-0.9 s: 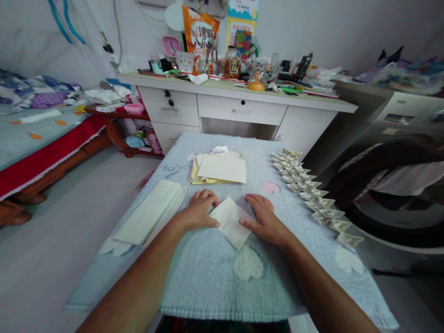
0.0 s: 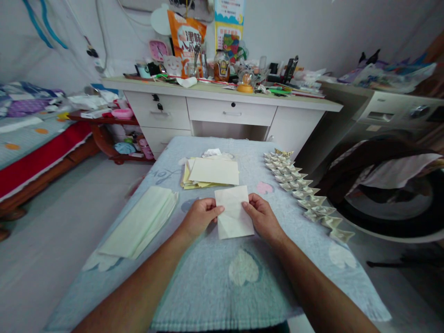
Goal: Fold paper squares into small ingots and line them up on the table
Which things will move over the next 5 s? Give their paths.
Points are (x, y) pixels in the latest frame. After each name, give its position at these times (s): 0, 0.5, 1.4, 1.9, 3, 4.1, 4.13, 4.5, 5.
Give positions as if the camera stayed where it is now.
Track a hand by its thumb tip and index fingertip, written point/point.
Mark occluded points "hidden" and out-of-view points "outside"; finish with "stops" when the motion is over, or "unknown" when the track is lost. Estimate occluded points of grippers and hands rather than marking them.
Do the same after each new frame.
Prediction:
left hand: (225, 208)/(223, 212) (224, 205)/(219, 213) (219, 208)/(218, 200) (215, 225)/(221, 219) (219, 217)/(220, 218) stops
right hand: (243, 203)/(244, 206) (243, 202)/(245, 206) (235, 232)/(229, 228) (233, 229)/(234, 230) (236, 217)/(239, 221) (237, 217)/(240, 222) (237, 217)/(240, 222) (237, 217)/(240, 221) (236, 217)/(233, 215)

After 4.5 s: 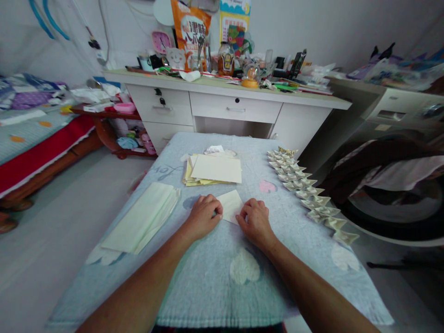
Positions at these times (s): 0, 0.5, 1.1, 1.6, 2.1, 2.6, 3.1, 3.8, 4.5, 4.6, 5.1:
cream folding paper: (231, 206) (229, 205) (230, 204) (231, 205) (234, 209) (229, 206) (229, 205) (237, 199) (231, 225) (230, 225) (227, 227)
left hand: (218, 215)/(221, 216) (219, 215)/(222, 216) (219, 215)/(222, 215) (218, 215)/(222, 215) (218, 215)/(222, 215) (218, 214)/(218, 189) (221, 218)/(219, 184) (226, 201)/(225, 204) (227, 212)/(225, 204) (226, 211)/(225, 202) (224, 211)/(225, 207)
right hand: (238, 216)/(241, 220) (238, 216)/(235, 214) (229, 232)/(220, 221) (234, 238)/(229, 229) (254, 245)/(251, 241) (233, 215)/(240, 188) (235, 217)/(243, 185) (235, 208)/(237, 193) (237, 210)/(240, 207) (239, 210)/(240, 207) (238, 220)/(232, 218)

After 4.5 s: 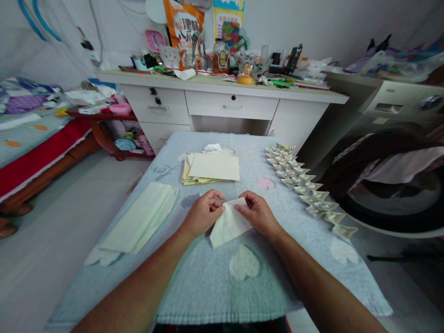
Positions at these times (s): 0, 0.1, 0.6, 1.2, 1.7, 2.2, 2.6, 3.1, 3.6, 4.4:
left hand: (226, 209)/(224, 202) (225, 208)/(224, 200) (223, 209)/(223, 205) (225, 209)/(224, 208) (224, 209)/(227, 204) (224, 209)/(228, 207) (225, 210)/(227, 209) (223, 210)/(223, 207) (225, 211)/(227, 212) (229, 215)/(228, 215)
right hand: (236, 207)/(238, 204) (238, 207)/(239, 204) (237, 217)/(231, 215) (234, 219)/(229, 218) (234, 220)/(227, 218) (233, 221)/(228, 219) (236, 222)/(228, 219) stops

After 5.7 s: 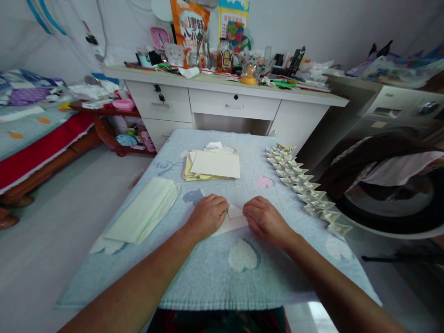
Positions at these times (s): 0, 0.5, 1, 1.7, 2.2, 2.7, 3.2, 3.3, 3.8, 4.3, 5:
left hand: (227, 213)/(230, 210) (224, 212)/(224, 204) (225, 213)/(225, 209) (229, 217)/(231, 206) (226, 220)/(230, 215) (226, 238)/(226, 223) (225, 233)/(225, 222) (222, 220)/(224, 218) (221, 220)/(225, 217) (228, 241)/(230, 220) (225, 230)/(228, 222)
right hand: (249, 218)/(243, 219) (235, 215)/(227, 208) (236, 216)/(225, 205) (233, 235)/(234, 213) stops

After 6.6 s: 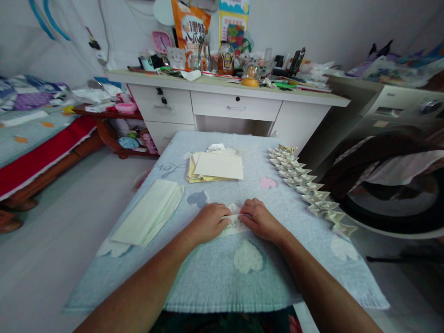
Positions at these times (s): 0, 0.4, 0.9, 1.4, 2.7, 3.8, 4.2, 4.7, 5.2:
left hand: (231, 221)/(231, 223) (234, 224)/(233, 226) (230, 221)/(229, 223) (228, 219)/(225, 223) (233, 220)/(229, 222) (216, 223)/(217, 218) (216, 224)/(217, 219) (215, 223)/(217, 219) (226, 221)/(219, 215)
right hand: (239, 217)/(241, 221) (239, 225)/(237, 223) (241, 218)/(243, 220) (245, 214)/(249, 217) (250, 212)/(253, 212) (228, 221)/(238, 217) (241, 218)/(247, 210) (257, 216)/(260, 209) (242, 220)/(246, 211)

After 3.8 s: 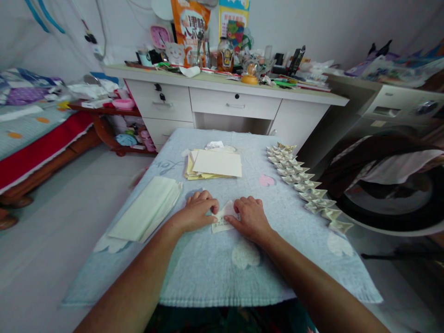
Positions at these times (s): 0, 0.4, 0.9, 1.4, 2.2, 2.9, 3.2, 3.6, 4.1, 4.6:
cream folding paper: (225, 217) (230, 217) (233, 217) (231, 217) (236, 197) (238, 198) (233, 206) stops
left hand: (214, 220)/(215, 215) (214, 220)/(215, 215) (213, 220)/(216, 215) (224, 218)/(217, 212) (233, 201)/(233, 192) (233, 208)/(231, 186) (218, 213)/(229, 212) (223, 220)/(229, 219) (231, 215)/(229, 220) (229, 212)/(225, 217)
right hand: (226, 217)/(236, 213) (239, 215)/(245, 207) (255, 213)/(258, 206) (239, 217)/(244, 208) (239, 207)/(238, 197) (251, 205)/(247, 201) (247, 213)/(240, 212) (249, 215)/(241, 213) (250, 210)/(249, 213) (250, 206)/(250, 209)

